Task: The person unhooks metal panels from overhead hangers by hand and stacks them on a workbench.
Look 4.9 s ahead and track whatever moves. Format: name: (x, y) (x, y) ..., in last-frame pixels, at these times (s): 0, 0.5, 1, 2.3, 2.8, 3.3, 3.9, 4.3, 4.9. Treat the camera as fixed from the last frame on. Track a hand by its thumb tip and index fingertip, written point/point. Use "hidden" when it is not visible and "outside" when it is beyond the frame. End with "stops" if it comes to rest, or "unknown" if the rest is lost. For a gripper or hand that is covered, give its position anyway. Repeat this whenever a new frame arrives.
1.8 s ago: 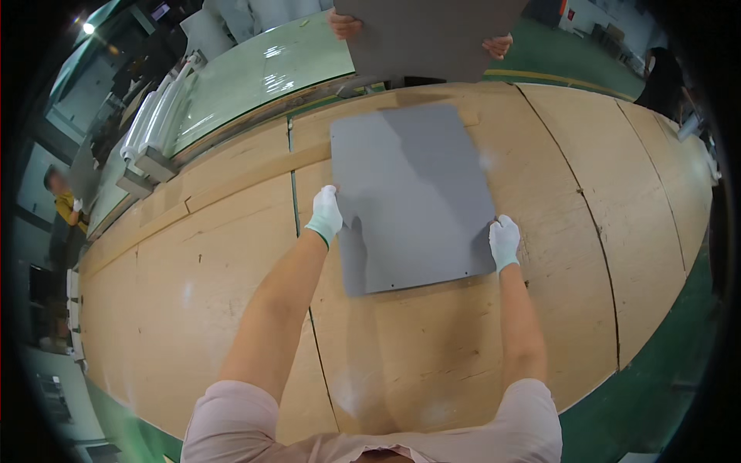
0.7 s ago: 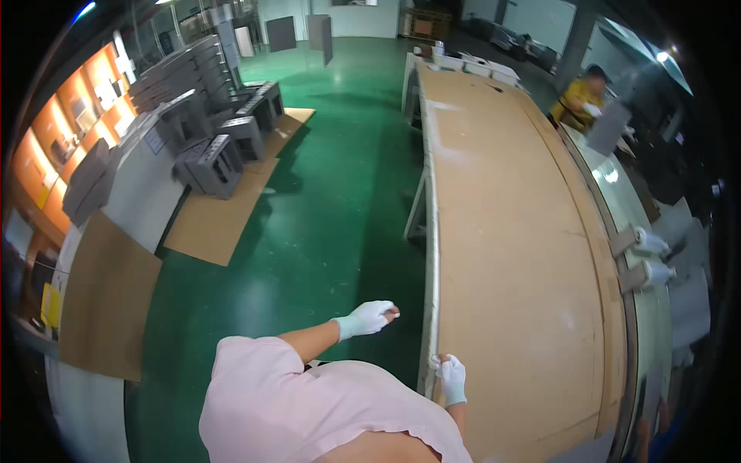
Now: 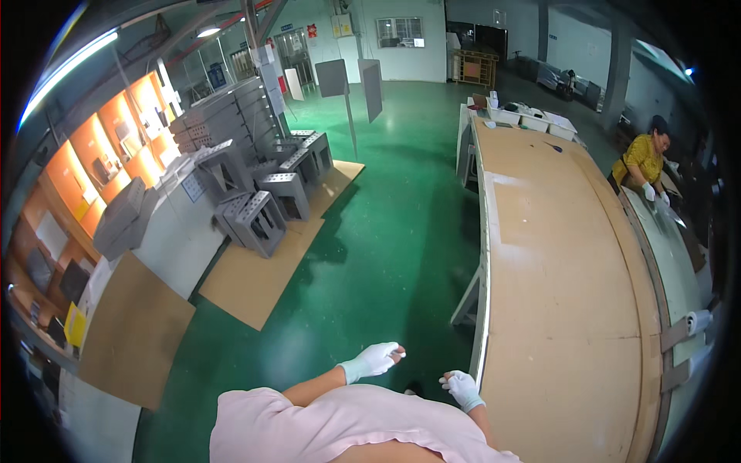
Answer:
gray metal panel: (351, 122) (351, 122) (351, 122) (351, 122) (358, 141) (362, 152) (401, 166) (457, 179) (544, 348)
left hand: (400, 357)/(401, 353) (373, 296)/(372, 296) (371, 182)/(372, 182) (345, 53)/(344, 53) (364, 48)/(364, 45) (355, 54)/(358, 51) (321, 92)/(322, 93) (412, 184)/(423, 205) (500, 239)/(514, 254)
right hand: (446, 375)/(443, 377) (420, 300)/(418, 307) (425, 238)/(423, 244) (366, 107)/(360, 103) (345, 105)/(341, 107) (344, 97)/(344, 99) (406, 146)/(409, 150) (463, 147)/(464, 151) (453, 321)/(452, 316)

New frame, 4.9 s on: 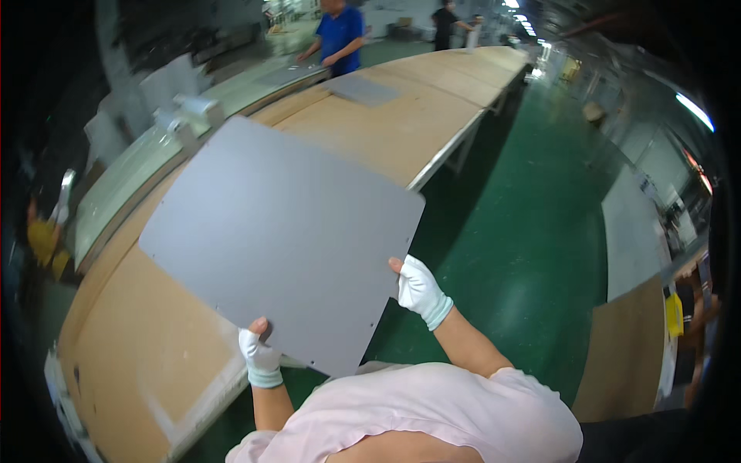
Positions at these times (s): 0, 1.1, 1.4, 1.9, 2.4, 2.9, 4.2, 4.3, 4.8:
gray metal panel: (284, 237) (478, 154) (453, 138) (415, 101) (377, 85) (364, 80) hidden hidden hidden
left hand: (257, 327)/(255, 304) (442, 157)/(443, 158) (411, 143)/(410, 145) (382, 123)/(382, 125) (351, 111)/(353, 114) (344, 101)/(343, 103) (438, 262)/(431, 270) (429, 278)/(422, 287) (407, 374)/(405, 382)
right hand: (390, 256)/(389, 261) (506, 222)/(500, 228) (487, 188)/(485, 194) (450, 124)/(449, 127) (398, 96)/(400, 97) (383, 89)/(383, 85) (394, 267)/(393, 265) (384, 279)/(384, 278) (344, 360)/(348, 359)

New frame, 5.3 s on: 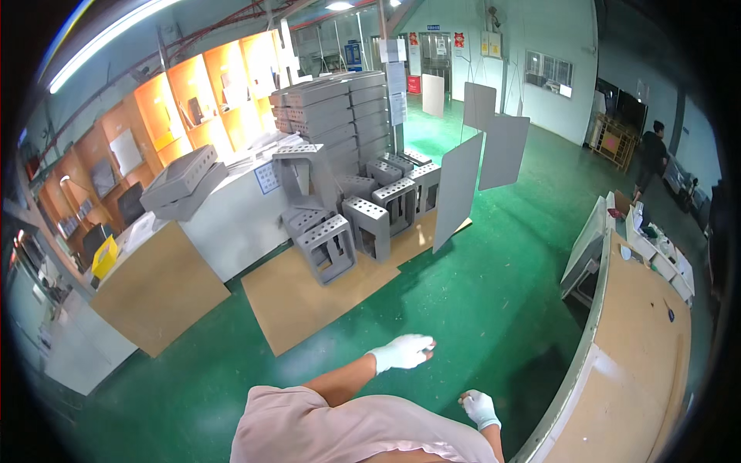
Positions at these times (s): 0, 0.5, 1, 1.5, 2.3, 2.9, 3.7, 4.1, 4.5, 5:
gray metal panel: (457, 189) (457, 189) (457, 189) (439, 195) (477, 231) (436, 313) outside outside outside outside
left hand: (427, 355)/(431, 346) (439, 142)/(432, 135) (456, 74)/(455, 75) (464, 68)/(469, 77) (475, 71)/(479, 75) (383, 347)/(379, 342) outside outside outside outside
right hand: (466, 398)/(460, 400) (518, 332)/(513, 336) (487, 195)/(484, 188) (455, 175)/(450, 174) (489, 209)/(488, 208) (444, 295)/(442, 292) (331, 409)/(317, 410) (241, 425)/(230, 430) (233, 455)/(233, 448) outside/(218, 462)

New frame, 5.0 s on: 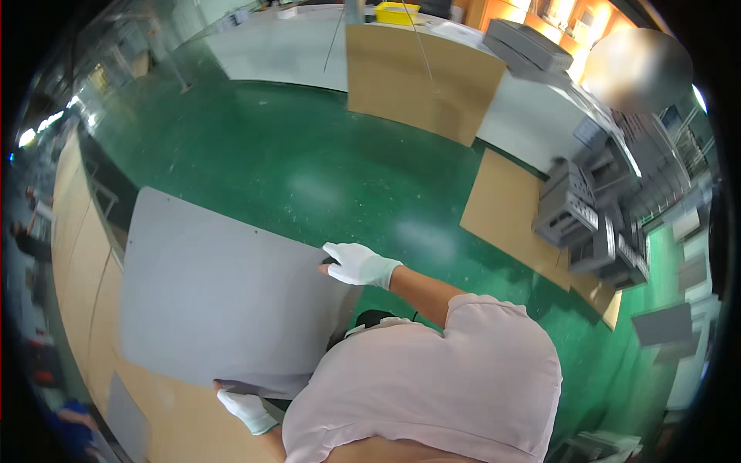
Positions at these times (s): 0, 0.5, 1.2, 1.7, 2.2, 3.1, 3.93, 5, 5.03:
gray metal panel: (226, 295) (220, 295) (233, 455) (201, 454) outside outside stops
left hand: (223, 390)/(216, 377) (220, 388)/(211, 383) outside outside outside outside (459, 399)/(457, 398) (563, 384)/(560, 384) (567, 388)/(565, 388)
right hand: (324, 267)/(330, 257) (292, 270)/(298, 260) (216, 385)/(218, 381) (172, 392)/(174, 392) (159, 429)/(161, 429) (264, 428)/(266, 426) (418, 456)/(416, 453) (530, 460)/(525, 459) (533, 460)/(528, 458)

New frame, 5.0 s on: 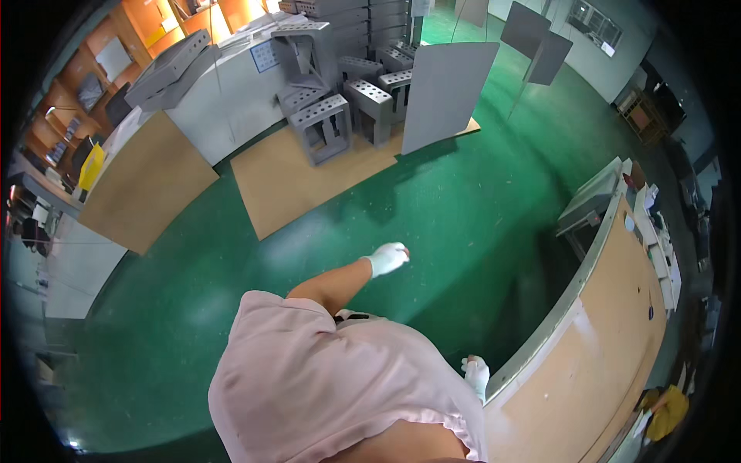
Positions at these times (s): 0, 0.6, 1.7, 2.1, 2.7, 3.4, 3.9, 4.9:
gray metal panel: (447, 94) (447, 94) (454, 109) (452, 146) (513, 251) (432, 457) outside outside
left hand: (405, 263)/(405, 263) (438, 66)/(439, 63) outside outside (469, 217)/(465, 229) (457, 403)/(440, 420) outside outside
right hand: (470, 361)/(464, 361) (524, 255)/(521, 260) (483, 84)/(478, 83) (483, 146)/(480, 147) (534, 276)/(535, 278) (267, 416)/(293, 447) (217, 459)/(215, 450) outside

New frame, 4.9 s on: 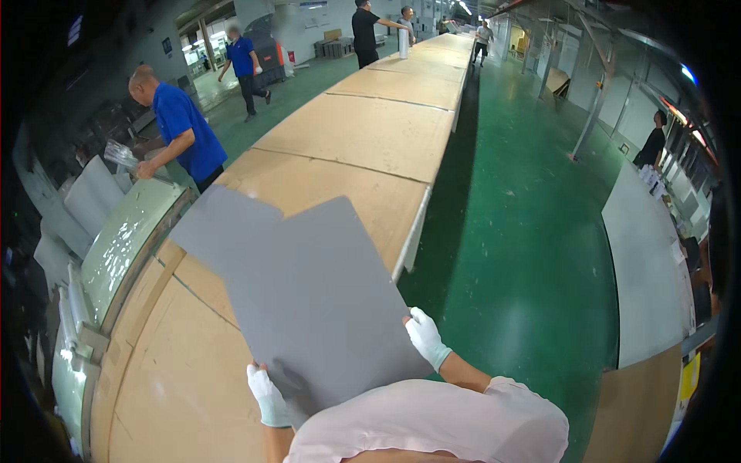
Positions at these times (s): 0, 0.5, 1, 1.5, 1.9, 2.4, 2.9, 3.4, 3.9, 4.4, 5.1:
gray metal panel: (324, 307) (281, 278) (229, 229) (214, 234) (214, 234) (214, 234) hidden hidden hidden hidden hidden
left hand: (263, 368)/(264, 361) (242, 324)/(243, 323) (198, 268)/(204, 269) (232, 294)/(235, 295) (299, 439)/(292, 436) outside outside outside unknown
right hand: (401, 318)/(401, 309) (346, 250)/(342, 252) (267, 197)/(268, 200) (296, 262)/(297, 268) (316, 353)/(318, 356) outside outside outside unknown

